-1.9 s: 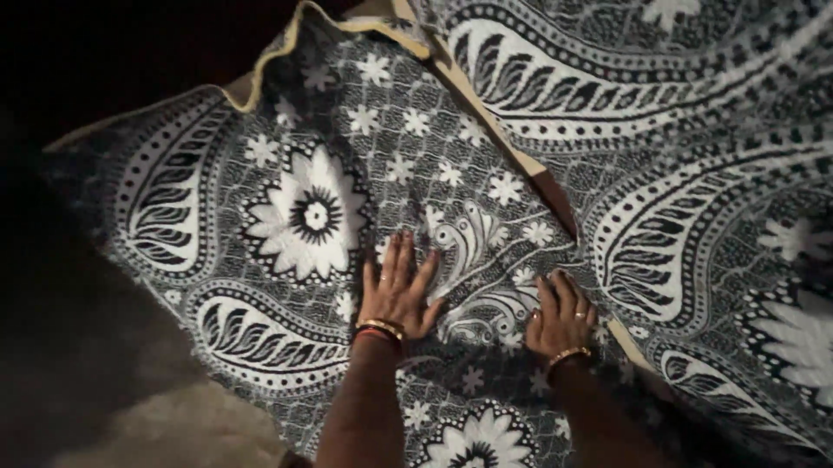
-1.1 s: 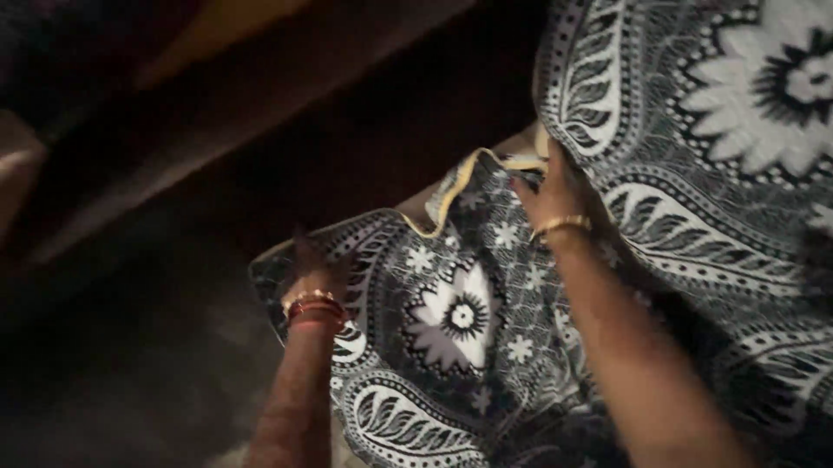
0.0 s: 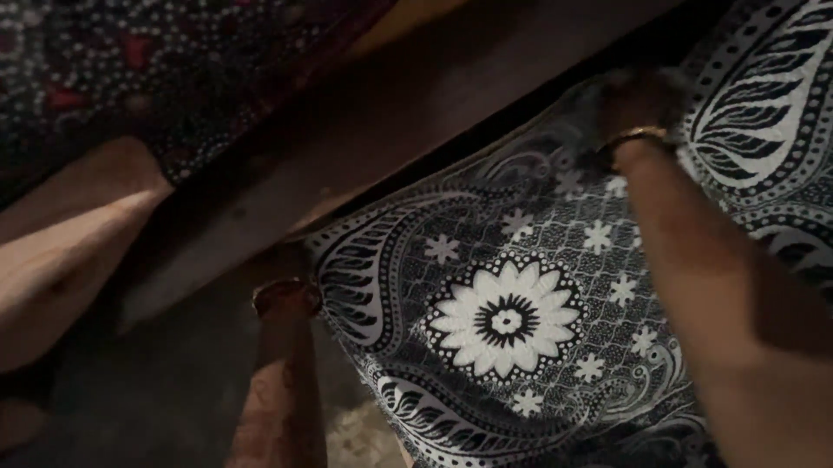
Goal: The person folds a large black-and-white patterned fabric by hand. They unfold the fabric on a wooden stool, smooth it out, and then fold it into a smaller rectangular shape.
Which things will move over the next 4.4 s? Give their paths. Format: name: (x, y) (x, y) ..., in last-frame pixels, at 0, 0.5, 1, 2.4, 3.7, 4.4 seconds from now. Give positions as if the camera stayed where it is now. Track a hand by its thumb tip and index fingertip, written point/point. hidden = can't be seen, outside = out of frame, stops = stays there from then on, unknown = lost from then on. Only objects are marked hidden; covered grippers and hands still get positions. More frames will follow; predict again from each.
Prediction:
black-and-white patterned fabric: (527, 325) (544, 334) (639, 373) (588, 319) (623, 317) (604, 314)
left hand: (307, 296)/(284, 285) (538, 314)/(536, 271) (599, 317)/(590, 270) (610, 337)/(597, 293) (618, 341)/(606, 294) (613, 333)/(607, 286)
right hand: (607, 89)/(616, 75) (579, 143)/(613, 104) (750, 404)/(762, 382) (631, 138)/(641, 132) (745, 178)/(780, 155) (708, 119)/(704, 121)

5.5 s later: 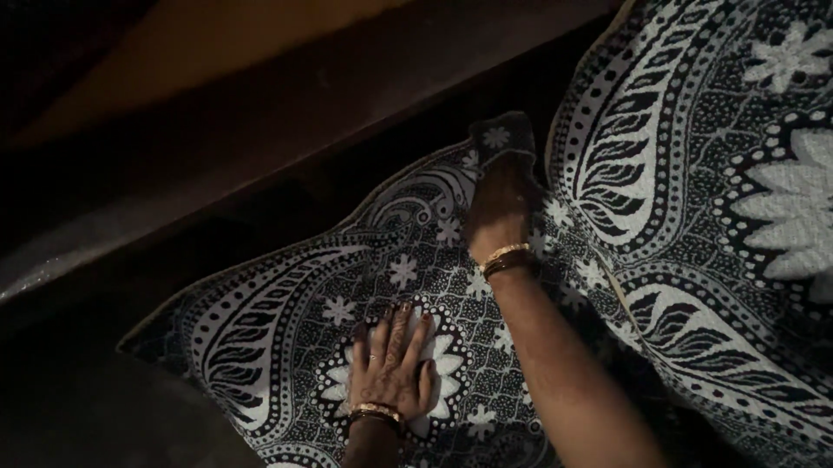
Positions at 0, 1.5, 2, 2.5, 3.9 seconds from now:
black-and-white patterned fabric: (429, 344) (419, 341) (412, 341) (419, 345) (406, 337)
left hand: (425, 368)/(418, 320) (419, 365)/(415, 315) (411, 361)/(405, 310) (419, 367)/(413, 317) (404, 358)/(400, 310)
right hand: (480, 191)/(490, 158) (478, 202)/(486, 181) (466, 183)/(482, 151) (467, 199)/(481, 135) (465, 245)/(507, 215)

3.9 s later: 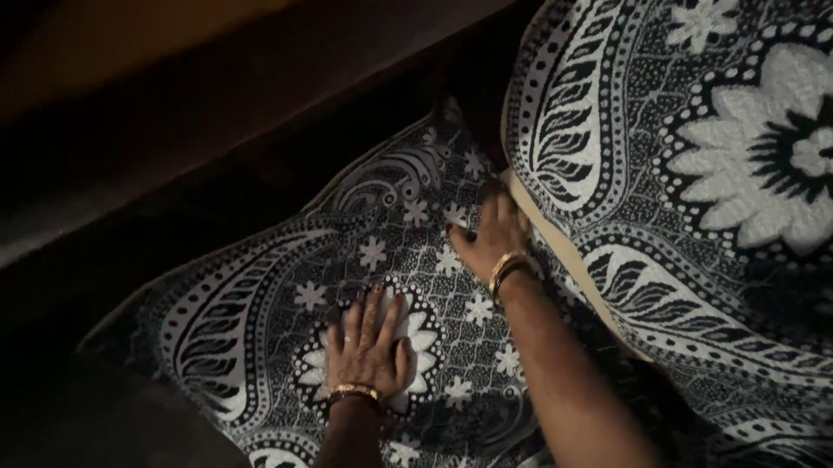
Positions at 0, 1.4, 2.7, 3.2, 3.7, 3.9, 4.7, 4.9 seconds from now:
black-and-white patterned fabric: (404, 325) (404, 335) (391, 386) (375, 376) (387, 392) (403, 385) (427, 349) (430, 348)
left hand: (402, 345)/(395, 299) (403, 354)/(394, 305) (105, 411)/(16, 419) (99, 434)/(50, 423) (301, 357)/(275, 304) (284, 346)/(232, 312) (381, 280)/(347, 239) (386, 282)/(355, 240)
right hand: (453, 228)/(493, 195) (451, 195)/(456, 167) (293, 207)/(313, 201) (266, 209)/(250, 184) (310, 253)/(297, 213) (347, 321)/(337, 292) (501, 239)/(514, 199) (496, 246)/(515, 204)

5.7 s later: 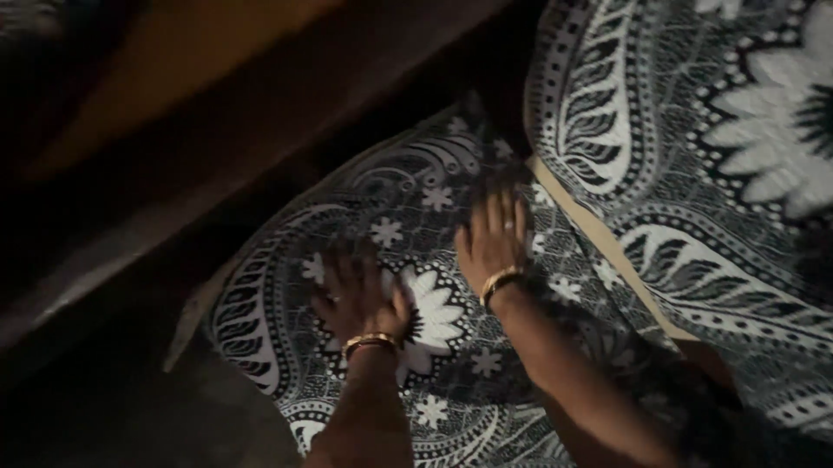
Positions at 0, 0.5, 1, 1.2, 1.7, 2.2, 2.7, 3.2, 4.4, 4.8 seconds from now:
black-and-white patterned fabric: (436, 325) (428, 316) (424, 315) (431, 317) (452, 348) (484, 389) (498, 386) (504, 390) (499, 387) (500, 383)
left hand: (397, 279)/(364, 239) (392, 280)/(365, 242) (388, 280)/(357, 240) (394, 276)/(363, 236) (398, 274)/(362, 237) (518, 355)/(483, 318) (560, 417)/(533, 373) (562, 428)/(537, 382) (573, 440)/(549, 395) (567, 432)/(541, 384)
right hand: (457, 230)/(477, 184) (415, 158)/(443, 109) (410, 145)/(445, 91) (413, 137)/(438, 107) (520, 296)/(533, 249) (574, 369)/(593, 322) (593, 358)/(649, 322) (615, 360)/(663, 319) (626, 367)/(666, 332) (626, 342)/(661, 314)

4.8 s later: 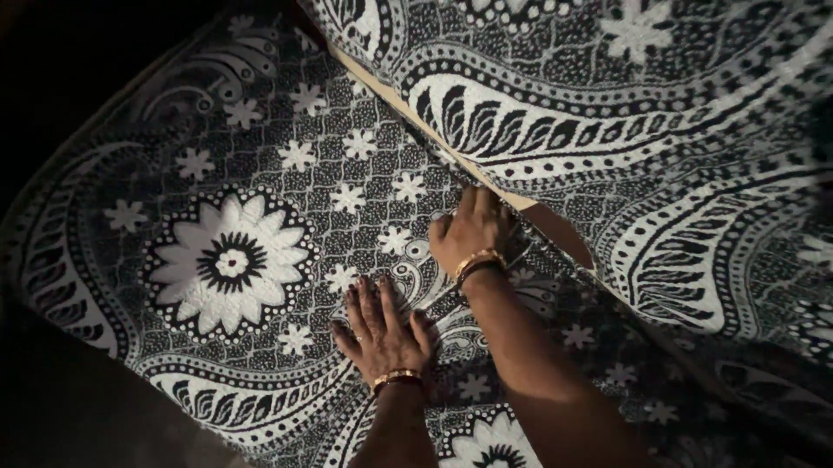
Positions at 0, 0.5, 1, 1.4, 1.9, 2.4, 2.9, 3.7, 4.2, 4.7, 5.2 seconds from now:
black-and-white patterned fabric: (338, 286) (338, 275) (332, 275) (333, 272) (331, 273) (331, 270) (337, 276) (343, 281) (363, 287) (370, 287) (381, 277)
left hand: (411, 314)/(380, 277) (415, 309)/(383, 274) (412, 308)/(381, 272) (414, 308)/(382, 271) (411, 312)/(378, 273) (412, 308)/(379, 274) (414, 315)/(381, 281) (414, 311)/(382, 274) (419, 307)/(389, 269) (423, 304)/(394, 270) (429, 300)/(400, 266)
right hand: (446, 217)/(476, 186) (443, 221)/(450, 176) (437, 222)/(452, 165) (435, 215)/(443, 161) (415, 202)/(432, 147) (392, 190)/(410, 133) (389, 181)/(413, 137) (409, 217)/(433, 158) (497, 267)/(510, 224) (519, 269)/(536, 231) (521, 259)/(539, 225)

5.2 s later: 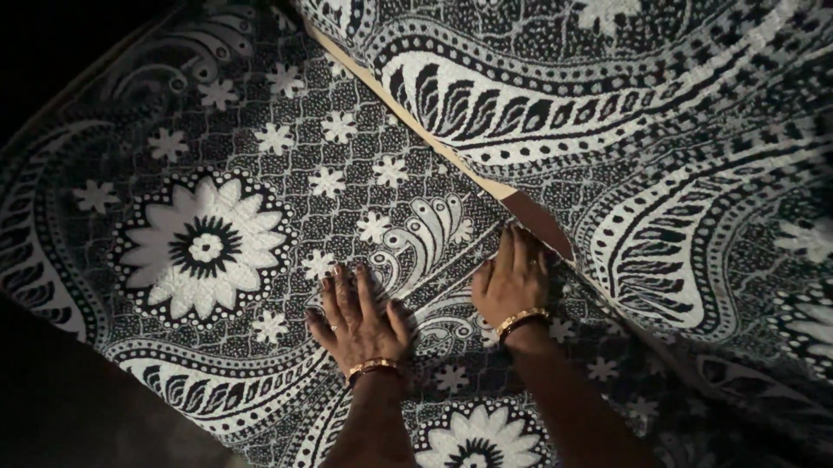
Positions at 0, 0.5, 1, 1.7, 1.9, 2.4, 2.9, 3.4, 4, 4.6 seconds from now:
black-and-white patterned fabric: (338, 273) (342, 277) (355, 322) (344, 354) (348, 366) (344, 357) (342, 342) (342, 330) (342, 341) (350, 348)
left hand: (390, 299)/(360, 262) (391, 305)/(359, 265) (363, 298)/(329, 257) (396, 415)/(320, 356) (401, 435)/(324, 370) (388, 421)/(322, 361) (383, 422)/(326, 344) (387, 412)/(326, 342) (392, 410)/(328, 348) (399, 423)/(330, 360)
right hand: (489, 261)/(511, 225) (496, 257)/(514, 227) (501, 305)/(529, 260) (532, 345)/(569, 305) (523, 361)/(571, 319) (524, 354)/(571, 308) (544, 342)/(562, 295) (553, 356)/(553, 283) (539, 357)/(545, 275) (540, 344)/(536, 277)

